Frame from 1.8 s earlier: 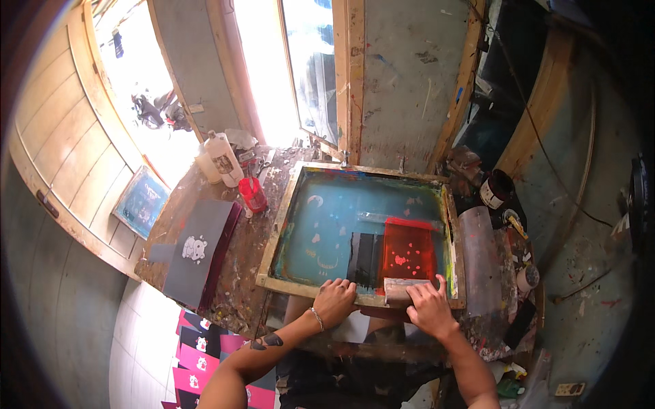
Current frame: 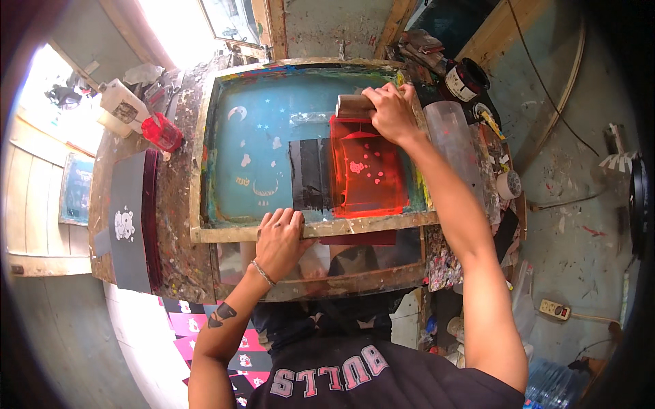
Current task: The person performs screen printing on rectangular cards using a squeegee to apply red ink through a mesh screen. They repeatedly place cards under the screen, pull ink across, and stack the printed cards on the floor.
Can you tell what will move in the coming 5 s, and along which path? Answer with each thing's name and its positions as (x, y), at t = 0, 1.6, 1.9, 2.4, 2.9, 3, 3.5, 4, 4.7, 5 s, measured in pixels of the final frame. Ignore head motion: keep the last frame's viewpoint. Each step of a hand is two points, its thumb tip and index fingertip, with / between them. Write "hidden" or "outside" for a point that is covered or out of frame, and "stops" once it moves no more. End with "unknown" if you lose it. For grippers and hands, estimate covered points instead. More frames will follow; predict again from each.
wooden screen printing frame: (310, 148) (328, 122) (310, 58) (360, 37) (328, 7) (321, 7) (323, 19) (317, 33) (309, 33) (334, 28)
wooden squeegee: (363, 105) (400, 128) (419, 48) outside outside outside (455, 5) (443, 13) hidden hidden
maroon card with hamster print: (358, 238) (358, 238) (356, 173) (280, 254) (248, 343) (250, 351) (244, 386) (261, 382) hidden hidden
left hand: (311, 241)/(299, 224) (317, 171)/(285, 116) (325, 254)/(322, 225) (246, 304)/(247, 302) (251, 368)/(249, 365) (263, 375)/(261, 373) (271, 384)/(272, 386) (279, 339)/(279, 342) (318, 227)/(313, 184) (327, 230)/(322, 182)
right hand: (376, 111)/(365, 97) (392, 138)/(421, 115) (405, 3)/(435, 19) outside outside outside outside (448, 16)/(451, 8) outside/(448, 4) outside

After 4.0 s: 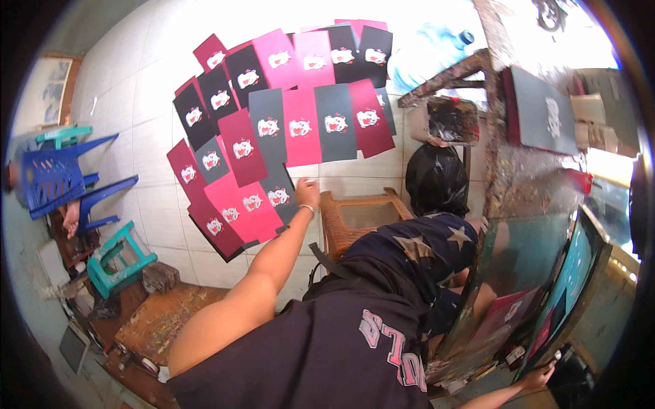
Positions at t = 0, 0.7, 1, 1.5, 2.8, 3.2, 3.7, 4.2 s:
wooden screen printing frame: (568, 286) (578, 317) (577, 335) (577, 332) (579, 331) (579, 328) (580, 329) (537, 303)
wooden squeegee: (554, 360) hidden hidden hidden hidden hidden hidden (500, 332)
clear plastic sheet: (512, 324) (512, 324) (512, 324) (512, 324) (512, 324) (512, 324) (511, 365) (504, 379)
maroon card with hamster print: (509, 315) (513, 319) (511, 317) (512, 318) (512, 318) (512, 318) (503, 336) (503, 336)
left hand: (315, 182)/(307, 179) (491, 289)/(511, 285) (485, 293)/(507, 287) (483, 293)/(507, 288) (484, 293)/(508, 287) (485, 293)/(508, 288) (514, 370)/(511, 358) (504, 293)/(519, 284)
right hand: (554, 364)/(553, 363) (572, 359)/(561, 368) (582, 366)/(570, 371) (583, 365)/(568, 371) (581, 366)/(568, 372) (583, 363)/(568, 371) (579, 365)/(567, 372) (491, 335)/(501, 336)

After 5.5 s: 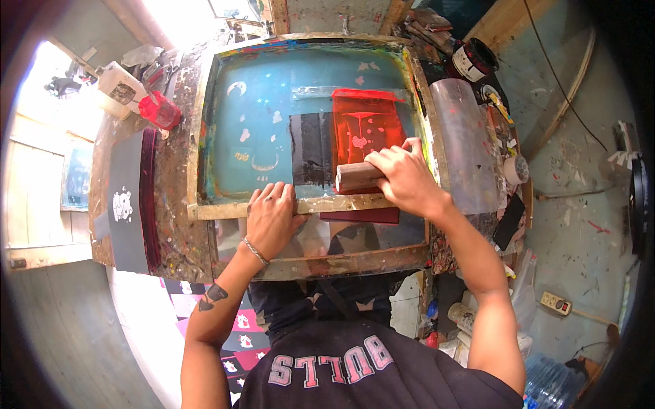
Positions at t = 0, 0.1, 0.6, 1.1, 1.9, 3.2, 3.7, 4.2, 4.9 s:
wooden screen printing frame: (312, 125) (311, 125) (318, 125) (318, 123) (315, 122) (296, 19) hidden hidden (327, 7)
wooden squeegee: (366, 176) (362, 159) (375, 122) (379, 115) (364, 98) hidden hidden hidden outside
maroon card with hamster print: (358, 216) (358, 216) (358, 216) (358, 216) (358, 216) (368, 147) (294, 230) (249, 314) (259, 382)
left hand: (302, 218)/(291, 192) (302, 218)/(290, 196) (301, 214)/(289, 197) (301, 217)/(289, 195) (303, 217)/(290, 198) (359, 221)/(356, 188) (247, 288)/(239, 285) (237, 344)/(235, 339) (285, 385)/(289, 385)
right hand: (387, 170)/(372, 159) (380, 159)/(368, 144) (394, 130)/(378, 115) (394, 117)/(381, 105) (383, 95)/(367, 85) outside/(438, 2) unknown

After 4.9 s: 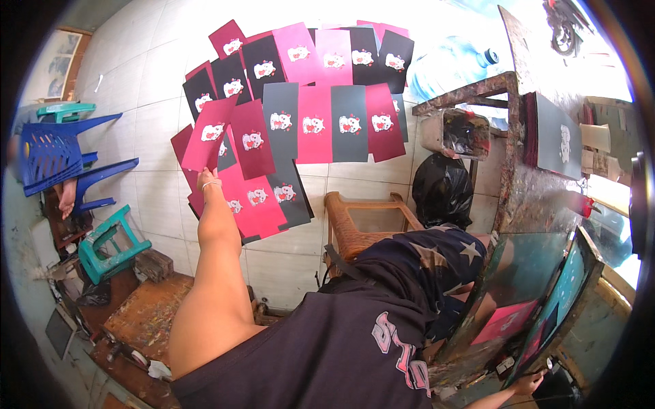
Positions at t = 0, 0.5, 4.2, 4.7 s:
wooden screen printing frame: (561, 302) (556, 289) hidden hidden
wooden squeegee: (545, 368) (545, 354) hidden hidden
maroon card with hamster print: (210, 133) (212, 147) hidden hidden
left hand: (201, 166)/(200, 168) (256, 185)/(251, 186) unknown

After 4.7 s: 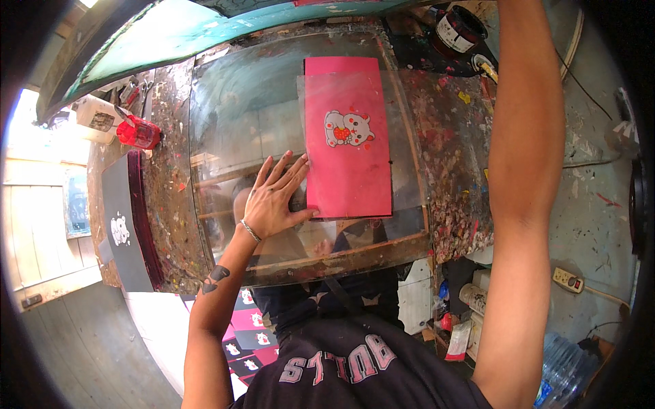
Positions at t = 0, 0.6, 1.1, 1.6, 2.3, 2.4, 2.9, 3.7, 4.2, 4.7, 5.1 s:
wooden screen printing frame: hidden (235, 21) (289, 102) (298, 111) (300, 121) stops
wooden squeegee: hidden hidden (357, 162) (355, 137) (364, 182) stops
clear plastic sheet: (350, 141) (405, 117) (468, 125) stops
pink card with hamster print: (348, 136) (353, 212) stops
red ink cup: (138, 133) (138, 133) (138, 133) (138, 133) (143, 130) (144, 129) (221, 117) (316, 84) (291, 90) (291, 90) (299, 92)
ink-covered metal spoon: (125, 118) (125, 118) (125, 118) (125, 118) (125, 118) (129, 118) (193, 100) (353, 55) (378, 48) (369, 46) (366, 40)
left hand: (315, 212)/(306, 161) (411, 162)/(400, 126) (281, 207)/(255, 186) (299, 212)/(282, 195) (164, 122)/(146, 130) (163, 125)/(147, 129) (250, 129)/(218, 106) (320, 111)/(300, 81) (298, 114)/(277, 88) (299, 116)/(276, 88) (308, 116)/(287, 88)

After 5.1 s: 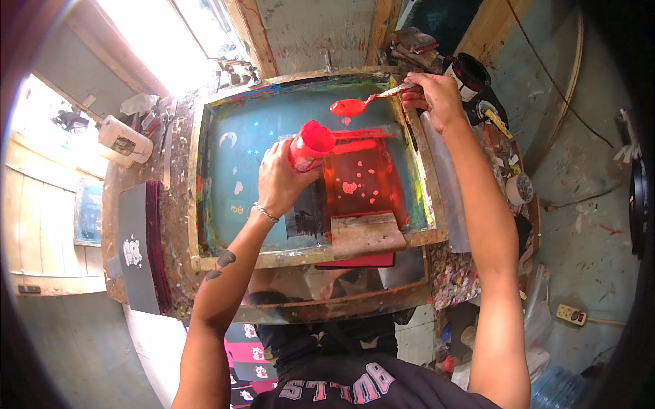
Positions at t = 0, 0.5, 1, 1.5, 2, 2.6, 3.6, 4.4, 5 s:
wooden screen printing frame: (315, 167) (315, 167) (315, 167) (315, 167) (315, 167) (312, 166) (311, 159) (260, 67) hidden
wooden squeegee: (367, 234) (367, 234) (367, 234) (368, 232) (363, 220) (356, 128) (364, 223) hidden hidden
pink card with hamster print: (356, 261) (356, 261) (356, 261) (356, 261) (356, 261) (356, 261) (356, 261) (347, 195) (296, 274)
red ink cup: (310, 146) (341, 130) (286, 129) (158, 139) (157, 144) (164, 147) stops
ink-covered metal spoon: (372, 98) (359, 97) (285, 98) (142, 123) (147, 129) (154, 136) hidden hidden hidden
left hand: (318, 169)/(299, 140) (356, 157)/(332, 133) (312, 152)/(297, 125) (180, 137)/(169, 135) (176, 146)/(167, 145) (291, 274)/(281, 247) (289, 262)/(280, 243) (344, 272)/(342, 241) (273, 321)/(276, 320)
right hand: (409, 71)/(404, 79) (359, 68)/(358, 77) (320, 80)/(326, 62) (397, 263)/(388, 231) (396, 232)/(380, 205) (378, 130)/(359, 117) (383, 221)/(370, 209) (351, 15)/(404, 22) unknown

